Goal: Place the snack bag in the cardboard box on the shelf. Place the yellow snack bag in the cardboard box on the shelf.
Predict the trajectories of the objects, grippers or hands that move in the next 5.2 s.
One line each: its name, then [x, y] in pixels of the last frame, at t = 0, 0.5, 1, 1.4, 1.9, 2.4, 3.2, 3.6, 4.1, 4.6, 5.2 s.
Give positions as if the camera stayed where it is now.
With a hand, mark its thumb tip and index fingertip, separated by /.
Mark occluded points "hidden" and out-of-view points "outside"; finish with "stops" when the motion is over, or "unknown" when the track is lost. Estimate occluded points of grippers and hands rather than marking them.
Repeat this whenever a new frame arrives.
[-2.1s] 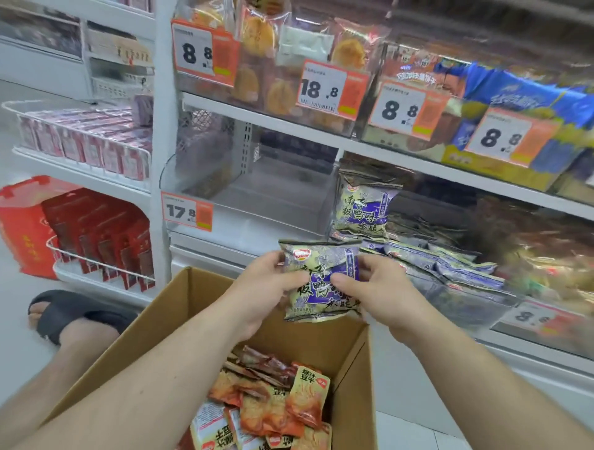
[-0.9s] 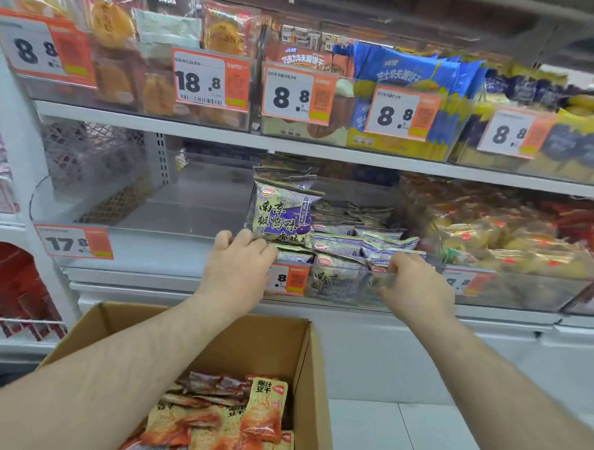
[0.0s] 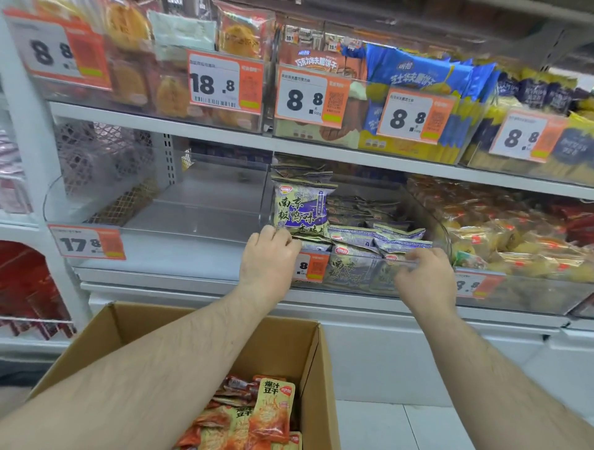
clear bin with 17.8 price tag: [158, 204] [158, 204] [166, 210] [164, 215] [158, 234] [167, 227] [164, 229] [169, 233] stops
yellow and orange snack bag: hidden hidden hidden hidden hidden hidden hidden hidden hidden [138, 408] [138, 384]
left hand: [280, 276]/[288, 256] [185, 257]/[187, 228] [142, 232]/[143, 222] [129, 217]/[140, 225] [118, 251]/[128, 260] [124, 240]/[134, 243] [122, 255]/[126, 249] [128, 296]/[149, 261] [139, 368]/[141, 360] [155, 384]/[158, 388] [156, 395]/[167, 378]
right hand: [406, 269]/[407, 255] [210, 279]/[213, 256] [211, 258]/[225, 257] [217, 254]/[230, 257] [210, 288]/[229, 275] [203, 278]/[224, 263] [204, 285]/[225, 270] [180, 347]/[186, 346] [211, 405]/[208, 403] [203, 415]/[215, 409] [242, 371]/[248, 372]

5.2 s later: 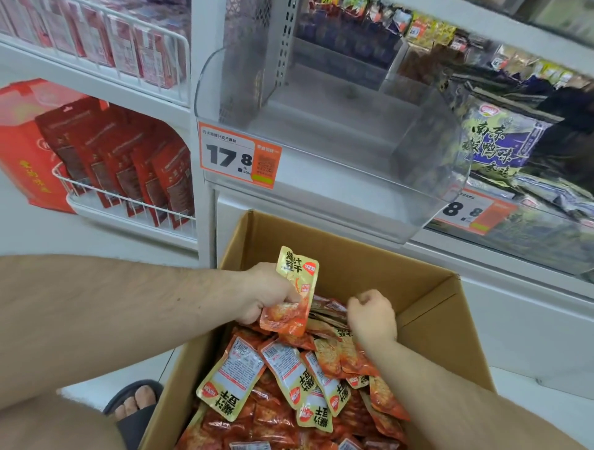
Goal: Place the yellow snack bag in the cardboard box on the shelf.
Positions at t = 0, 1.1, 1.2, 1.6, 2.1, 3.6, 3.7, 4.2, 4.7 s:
yellow and orange snack bag: hidden [314, 266] [315, 252] [331, 152] [294, 83] [277, 101] stops
yellow and orange snack bag: [291, 292] [305, 265] [308, 251] [320, 144] [292, 81] [281, 78] stops
left hand: [297, 304]/[301, 291] [302, 276]/[327, 257] [312, 254]/[332, 239] [318, 108]/[305, 119] [235, 112]/[216, 89] [305, 197]/[302, 193] [295, 243]/[301, 248] [284, 282]/[285, 284] [277, 285]/[271, 272]
right hand: [355, 299]/[357, 301] [325, 262]/[320, 263] [326, 247]/[316, 253] [335, 154]/[348, 149] [291, 85]/[286, 85] [303, 146]/[307, 155] [307, 222]/[314, 233] [341, 330]/[333, 327] [317, 303]/[311, 294]

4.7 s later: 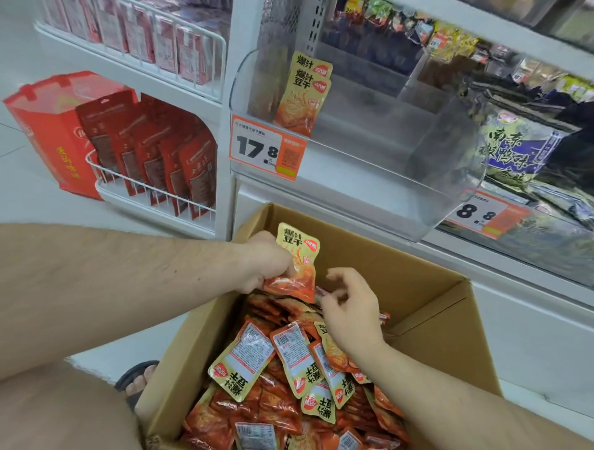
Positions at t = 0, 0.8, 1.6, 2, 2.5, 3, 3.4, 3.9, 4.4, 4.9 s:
yellow and orange snack bag: [293, 263] [277, 259] [336, 225] [349, 92] [305, 98] [299, 91] [302, 92] [306, 87] stops
yellow and orange snack bag: hidden [329, 310] [343, 226] [353, 95] [307, 101] [299, 94] [303, 95] [302, 100] stops
yellow and orange snack bag: hidden hidden hidden hidden hidden hidden hidden [292, 339] [297, 359] [303, 325]
left hand: [292, 274]/[286, 262] [271, 274]/[279, 258] [332, 246]/[352, 212] [300, 146]/[292, 102] [297, 171]/[289, 142] [297, 172]/[290, 144] [296, 160]/[292, 132] [320, 185]/[324, 155] [305, 286]/[314, 270] [293, 305]/[304, 278]
right hand: [329, 294]/[324, 284] [339, 323]/[336, 321] [343, 226]/[339, 223] [351, 102]/[366, 101] [305, 104]/[310, 105] [289, 94]/[291, 97] [295, 101]/[299, 102] [345, 123]/[340, 119] [298, 349]/[321, 337] [323, 332]/[324, 338]

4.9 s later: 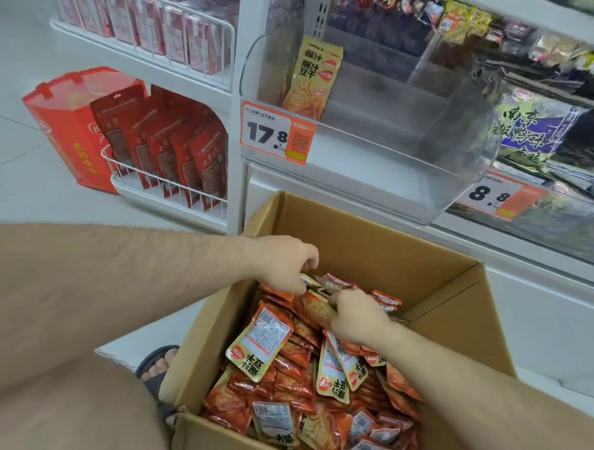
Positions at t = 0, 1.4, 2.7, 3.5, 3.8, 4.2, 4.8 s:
yellow and orange snack bag: [316, 308] [327, 248] [308, 85] stops
yellow and orange snack bag: [260, 341] [280, 240] [305, 80] [303, 83] [306, 80] [305, 80] [311, 82]
left hand: [306, 288]/[316, 263] [275, 247]/[302, 237] [314, 135]/[304, 134] [315, 138]/[304, 136] [315, 137]/[304, 133] [313, 136]/[303, 131] [339, 200]/[347, 186]
right hand: [335, 315]/[336, 321] [352, 279]/[346, 266] [308, 101]/[316, 96] [303, 86]/[304, 91] [302, 87]/[304, 93] [300, 92]/[305, 94] [374, 104]/[370, 108]

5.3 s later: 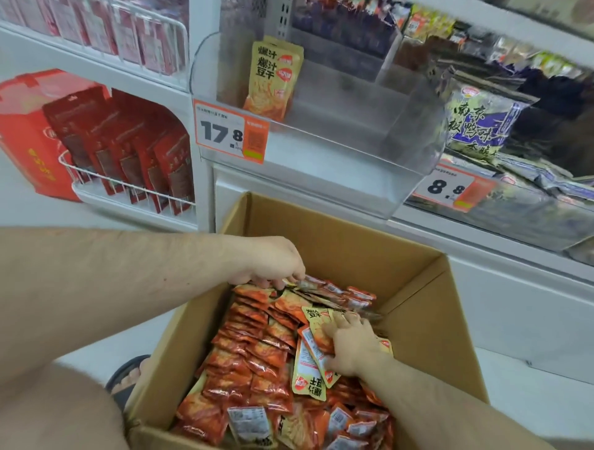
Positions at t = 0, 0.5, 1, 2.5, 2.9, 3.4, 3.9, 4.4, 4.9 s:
yellow and orange snack bag: [320, 329] [295, 288] [281, 272] [317, 122] [303, 60] [270, 82] stops
yellow and orange snack bag: [347, 318] [347, 318] [347, 318] [325, 127] [307, 63] [270, 84] [265, 87] stops
left hand: [301, 273]/[304, 275] [306, 265]/[302, 279] [283, 274]/[292, 260] [326, 125]/[340, 103] [274, 51]/[265, 36] [269, 110]/[268, 127] [269, 111]/[269, 127] [274, 92]/[273, 87] [306, 243]/[308, 238]
right hand: [326, 360]/[328, 325] [301, 280]/[294, 276] [331, 322]/[349, 328] [316, 146]/[310, 138] [302, 88]/[308, 86] [262, 88]/[279, 96] [259, 94]/[268, 100] [284, 88]/[293, 94] [310, 310]/[317, 309]

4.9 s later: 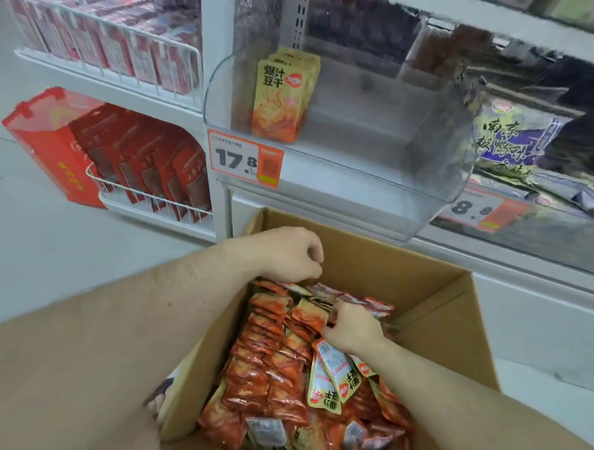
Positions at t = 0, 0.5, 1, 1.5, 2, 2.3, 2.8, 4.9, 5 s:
yellow and orange snack bag: [339, 368] [349, 339] [320, 321] [314, 294] [355, 310] [368, 305] [367, 290] [268, 101] [269, 110]
yellow and orange snack bag: hidden hidden [399, 376] [396, 365] [363, 325] [377, 319] [372, 294] [266, 104] [267, 114]
left hand: [321, 269]/[324, 263] [323, 295]/[324, 286] [325, 311]/[324, 295] [299, 308]/[314, 298] [334, 331]/[374, 319] [348, 331]/[390, 301] [365, 304]/[389, 284] [294, 153]/[287, 127] [309, 178]/[303, 161]
right hand: [325, 327]/[333, 325] [351, 318]/[350, 318] [360, 311]/[370, 323] [393, 361]/[395, 360] [343, 320]/[352, 291] [370, 303]/[397, 280] [373, 279]/[376, 287] [292, 98]/[299, 100] [310, 84]/[313, 91]

